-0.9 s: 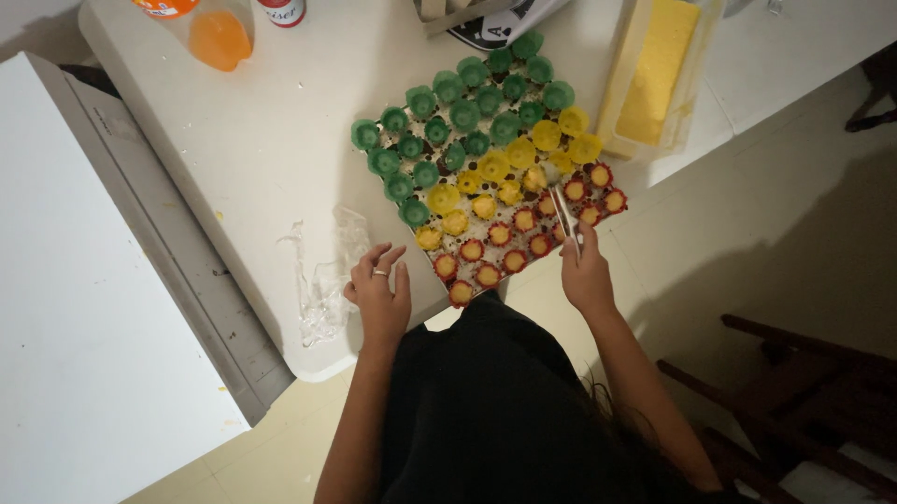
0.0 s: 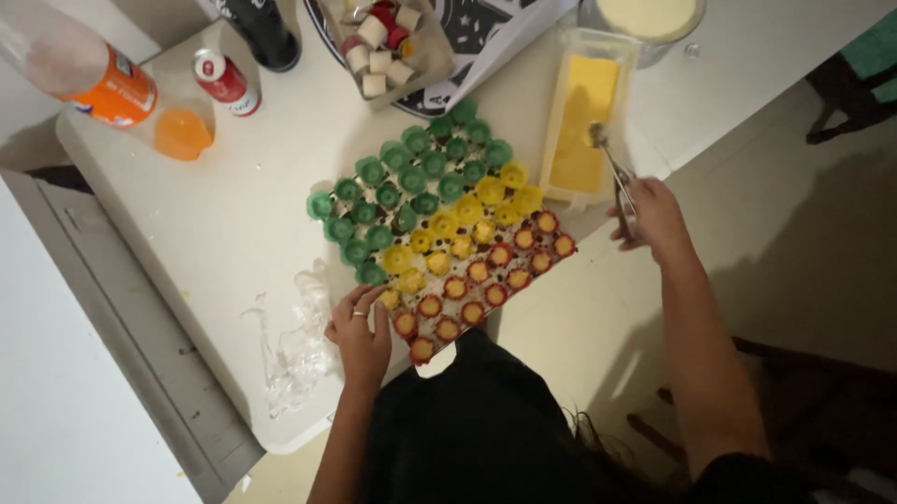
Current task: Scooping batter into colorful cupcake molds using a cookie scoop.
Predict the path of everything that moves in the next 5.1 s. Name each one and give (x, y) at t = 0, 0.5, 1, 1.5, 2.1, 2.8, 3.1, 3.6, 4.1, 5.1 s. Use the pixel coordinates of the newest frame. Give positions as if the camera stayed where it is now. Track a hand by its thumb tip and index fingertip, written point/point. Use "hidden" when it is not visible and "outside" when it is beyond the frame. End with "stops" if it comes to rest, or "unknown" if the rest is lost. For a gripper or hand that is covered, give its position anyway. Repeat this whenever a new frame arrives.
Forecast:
metal cookie scoop: (617, 179) (581, 169) (593, 208) (575, 234) (543, 228) (544, 227) (545, 229) (565, 225) (600, 166) (600, 208)
right hand: (634, 182)/(627, 187) (598, 154)/(589, 172) (624, 224)/(598, 218) (601, 247)/(584, 243) (553, 256)/(564, 240) (552, 256)/(565, 238) (551, 258)/(566, 239) (583, 249)/(576, 236) (609, 163)/(609, 184) (624, 220)/(598, 216)

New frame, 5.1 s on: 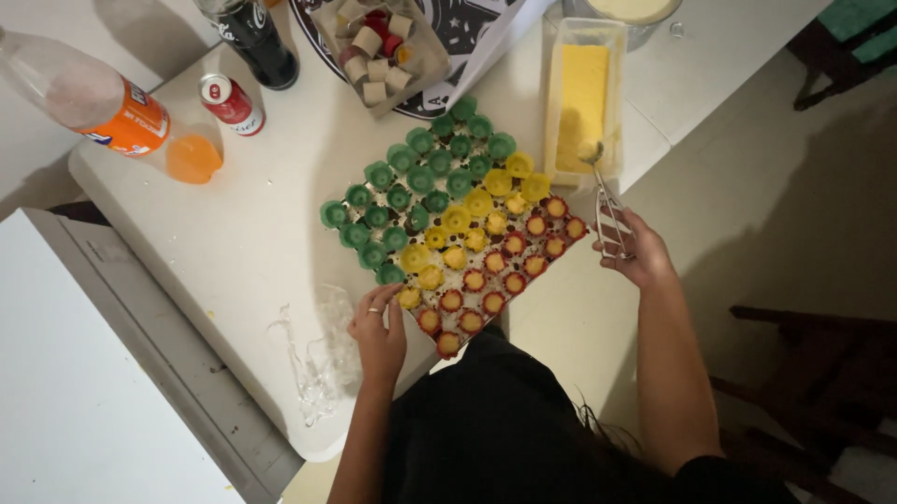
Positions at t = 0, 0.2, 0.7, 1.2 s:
metal cookie scoop: (605, 200) (603, 199) (579, 218) (577, 219)
right hand: (630, 209)/(605, 208) (626, 212)/(601, 212) (586, 242)/(597, 223) (584, 245)/(596, 224)

